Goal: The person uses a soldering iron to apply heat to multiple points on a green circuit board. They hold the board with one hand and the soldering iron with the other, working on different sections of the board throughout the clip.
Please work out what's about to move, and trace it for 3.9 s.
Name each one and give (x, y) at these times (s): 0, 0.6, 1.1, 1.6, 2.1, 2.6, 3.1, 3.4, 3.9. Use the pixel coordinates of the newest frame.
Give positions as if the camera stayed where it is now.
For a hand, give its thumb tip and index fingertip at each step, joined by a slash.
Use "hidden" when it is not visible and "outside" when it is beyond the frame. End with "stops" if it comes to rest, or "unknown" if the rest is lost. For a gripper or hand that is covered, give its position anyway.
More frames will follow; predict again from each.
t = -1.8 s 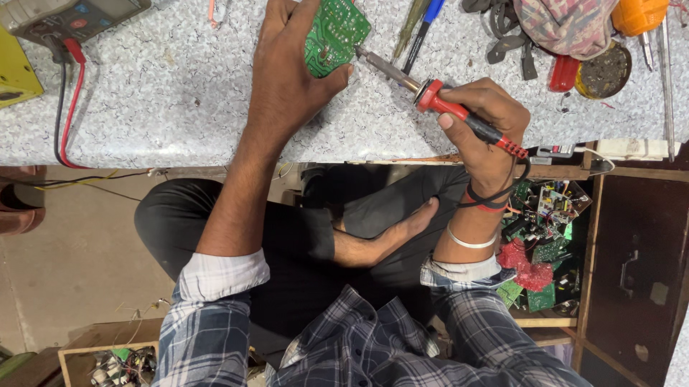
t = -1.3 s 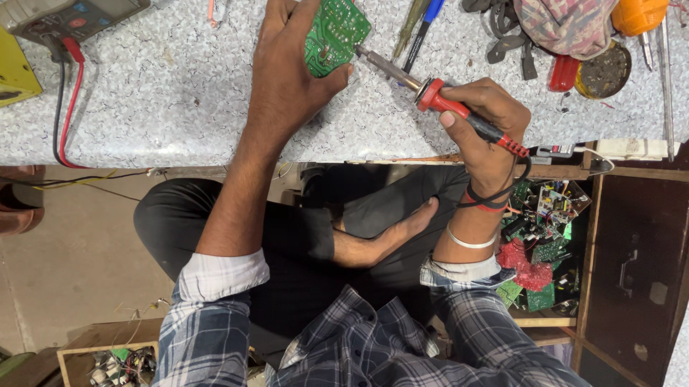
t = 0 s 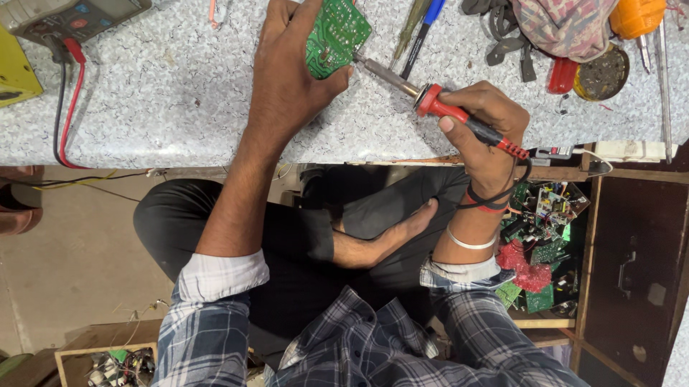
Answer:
red and black soldering iron: (437, 103) (450, 98) (439, 105) (438, 105) (442, 98) (437, 97) stops
left hand: (349, 72)/outside (344, 71)/outside (346, 69)/outside (347, 70)/outside (331, 62)/outside stops
right hand: (439, 119)/(448, 97) (453, 113)/(460, 94) (442, 121)/(450, 100) (441, 122)/(449, 103) (444, 114)/(452, 95) (439, 115)/(449, 93) stops

